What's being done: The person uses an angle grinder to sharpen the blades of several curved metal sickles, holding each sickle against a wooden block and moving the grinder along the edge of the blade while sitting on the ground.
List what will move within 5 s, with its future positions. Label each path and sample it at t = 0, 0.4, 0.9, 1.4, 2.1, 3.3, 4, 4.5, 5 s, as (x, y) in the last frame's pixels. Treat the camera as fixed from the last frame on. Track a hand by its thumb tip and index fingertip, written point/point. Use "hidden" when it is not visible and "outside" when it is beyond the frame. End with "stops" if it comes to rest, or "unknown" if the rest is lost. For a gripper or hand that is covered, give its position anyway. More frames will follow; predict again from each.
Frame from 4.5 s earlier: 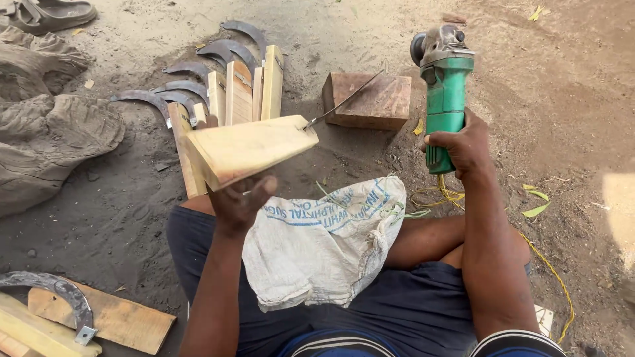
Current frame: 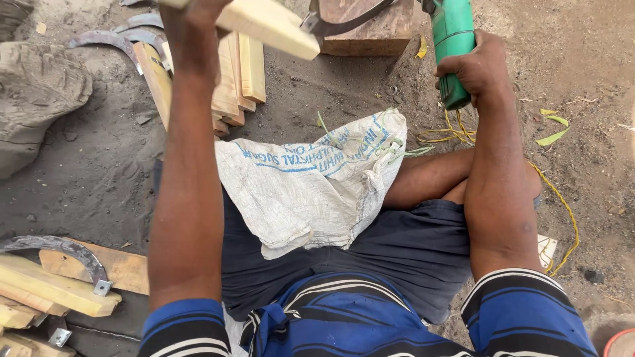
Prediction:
green angle grinder: (452, 30) (433, 38) (413, 38) (403, 49) (410, 55) (418, 50) (418, 41) (452, 31) (433, 72)
curved sickle on pale wooden base: hidden (300, 84) (315, 79) (316, 81) (319, 82) (316, 80) (319, 71) (321, 67) (322, 102)
right hand: (438, 70)/(449, 49) (424, 80)/(438, 52) (417, 87)/(433, 54) (415, 95)/(432, 60) (419, 102)/(438, 69) (431, 100)/(452, 62) (425, 92)/(440, 66) (441, 87)/(462, 63) (432, 115)/(455, 84)

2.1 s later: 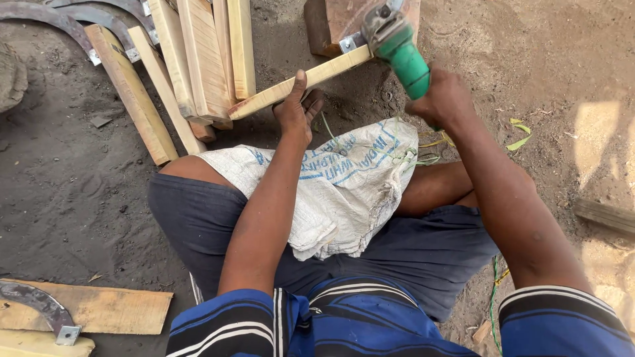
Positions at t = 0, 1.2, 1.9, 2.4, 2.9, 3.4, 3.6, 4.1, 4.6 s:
green angle grinder: (405, 58) (414, 53) (412, 45) (446, 39) (423, 76) (473, 75) (428, 75) (412, 84) (420, 71)
curved sickle on pale wooden base: (310, 77) (307, 75) (309, 66) (313, 61) (309, 99) (292, 69) (292, 69) (268, 66) (239, 76)
left hand: (303, 74)/(305, 83) (305, 68)/(308, 83) (310, 62)/(312, 78) (310, 56)/(309, 77) (313, 86)/(305, 92) (295, 57)/(290, 68) (299, 59)/(291, 69) (290, 60)/(261, 60) (248, 59)/(242, 63)
right hand: (412, 105)/(430, 74) (424, 103)/(444, 69) (417, 95)/(430, 71) (433, 92)/(450, 70) (421, 118)/(440, 89) (451, 102)/(470, 78) (423, 116)/(438, 92) (416, 129)/(425, 93) (417, 113)/(429, 85)

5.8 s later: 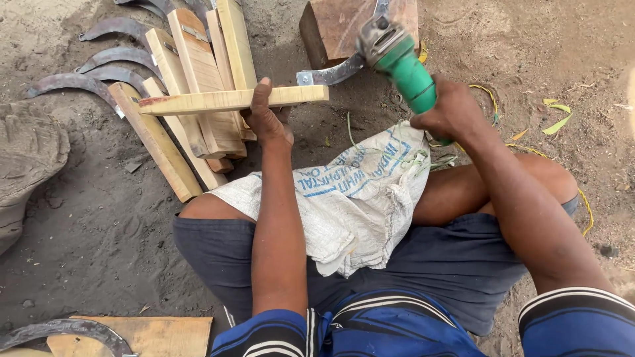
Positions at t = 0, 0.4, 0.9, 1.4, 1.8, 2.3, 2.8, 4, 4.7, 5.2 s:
green angle grinder: (407, 71) (411, 45) (409, 59) (413, 66) (398, 82) (408, 61) (399, 63) (359, 79) (308, 83) (287, 106)
curved sickle on pale wooden base: (244, 99) (244, 99) (268, 94) (270, 93) (271, 91) (285, 92) (297, 109) (402, 123) stops
left hand: (267, 84)/(258, 82) (270, 82)/(260, 80) (289, 75)/(269, 80) (293, 70)/(270, 83) (297, 69)/(275, 79) (315, 78)/(293, 80) (328, 91)/(345, 91) (395, 107)/(385, 71) (348, 95)/(345, 63) (324, 117)/(317, 86)
right hand: (419, 121)/(432, 89) (420, 86)/(435, 56) (409, 109)/(425, 81) (413, 115)/(431, 87) (411, 126)/(428, 91) (406, 111)/(418, 85) (410, 111)/(429, 73) (526, 160)/(583, 108) outside outside

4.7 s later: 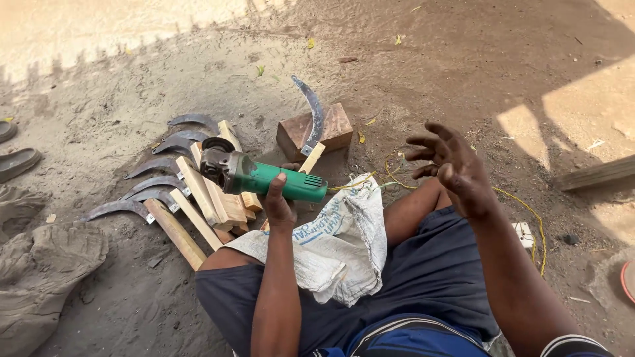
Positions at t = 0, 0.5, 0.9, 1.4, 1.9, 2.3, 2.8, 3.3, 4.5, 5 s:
green angle grinder: (260, 178) (251, 196) (252, 198) (252, 199) (248, 199) (244, 205) (239, 208) (239, 204) (241, 202) (251, 200)
left hand: (283, 177)/(282, 164) (274, 194)/(272, 182) (275, 196)/(271, 185) (274, 198)/(270, 186) (272, 199)/(266, 187) (268, 203)/(265, 190) (263, 205)/(261, 194) (262, 202)/(259, 192) (264, 198)/(261, 188) (272, 190)/(263, 179)
right hand: (450, 165)/(429, 129) (541, 142)/(443, 114) (531, 152)/(438, 127) (488, 155)/(445, 151) (470, 154)/(480, 180) (419, 197)/(420, 168) (445, 203)/(440, 208) (477, 124)/(474, 134) (476, 138)/(476, 146) unknown

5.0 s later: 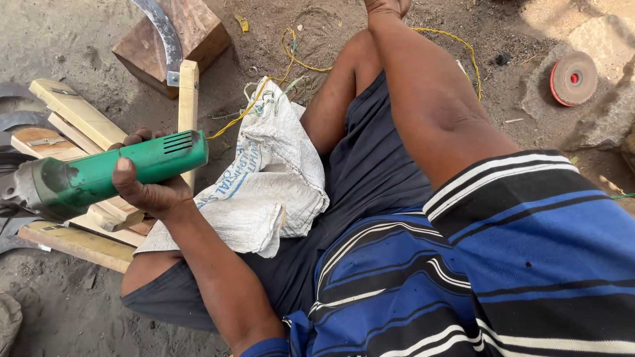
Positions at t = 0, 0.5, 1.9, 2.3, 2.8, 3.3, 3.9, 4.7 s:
green angle grinder: (99, 177) (73, 170) (43, 99) (62, 115) (63, 123) (64, 136) (70, 124) (85, 76)
white sack with blue print: (260, 178) (260, 178) (260, 134) (266, 141) (268, 134) (274, 137) (277, 130) (263, 181)
left hand: (117, 152)/(106, 133) (110, 153)/(100, 135) (128, 93)/(71, 50) (141, 102)/(90, 65) (138, 115)/(91, 82) (133, 116)/(79, 86) (137, 105)/(72, 70) (134, 52)/(110, 35)

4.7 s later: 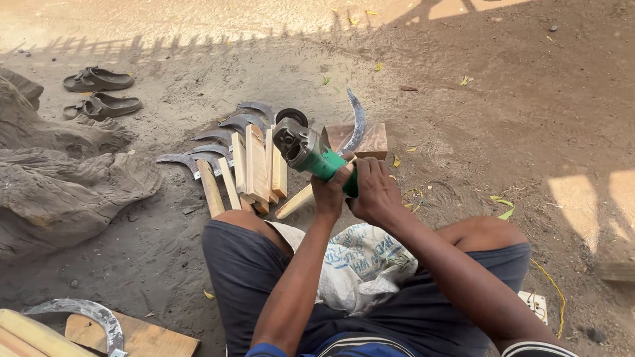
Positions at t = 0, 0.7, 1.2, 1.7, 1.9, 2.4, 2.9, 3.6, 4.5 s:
green angle grinder: (319, 159) (374, 157) (393, 151) (377, 170) (368, 178) (379, 177) (372, 181) (374, 185) (376, 176)
curved sickle on pale wooden base: (304, 194) (304, 194) (304, 202) (300, 197) (297, 196) (299, 202) (291, 201) (265, 203) (252, 203)
left hand: (348, 165)/(343, 153) (366, 182)/(364, 181) (293, 204)/(295, 209) (296, 200)/(299, 208) (297, 199)/(299, 207) (300, 206)/(304, 215) (296, 201)/(297, 205) (272, 201)/(274, 204) (254, 201)/(257, 202)
right hand: (350, 197)/(358, 163) (361, 176)/(369, 165) (378, 166)/(387, 149) (376, 191)/(381, 171) (374, 200)/(379, 181) (383, 206)/(390, 189) (377, 207)/(379, 192) (376, 211)/(381, 197) (380, 196)/(385, 180)

